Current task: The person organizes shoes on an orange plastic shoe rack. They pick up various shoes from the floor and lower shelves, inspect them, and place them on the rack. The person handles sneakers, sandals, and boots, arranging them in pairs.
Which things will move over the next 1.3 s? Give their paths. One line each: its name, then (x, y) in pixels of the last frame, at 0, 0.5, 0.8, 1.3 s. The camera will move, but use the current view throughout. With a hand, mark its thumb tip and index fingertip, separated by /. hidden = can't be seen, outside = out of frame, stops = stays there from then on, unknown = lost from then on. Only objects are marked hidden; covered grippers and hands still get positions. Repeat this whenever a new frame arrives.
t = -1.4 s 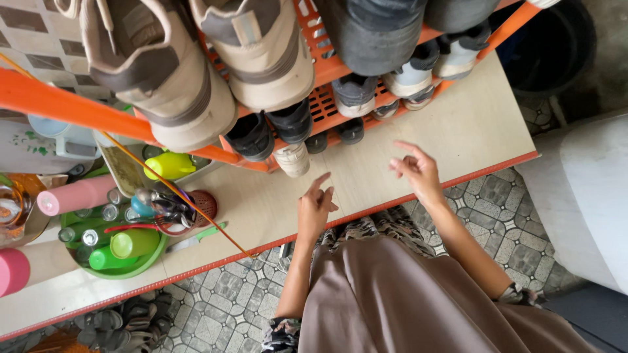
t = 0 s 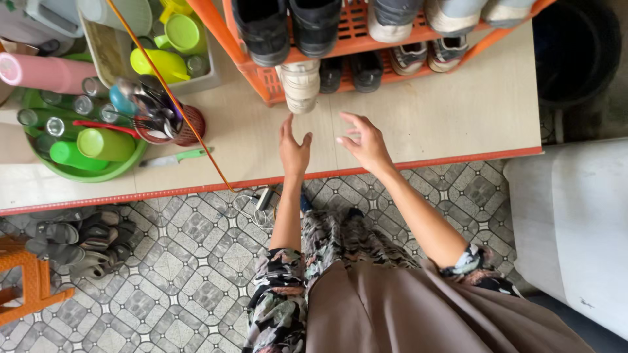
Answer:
small white sneaker: (299, 86) (300, 95) (297, 95) (295, 100)
left hand: (309, 133)/(290, 112) (314, 131)/(288, 99) (295, 116)/(281, 96) (298, 164)/(287, 139)
right hand: (339, 141)/(342, 112) (298, 104)/(325, 81) (281, 99)/(315, 78) (324, 136)/(344, 114)

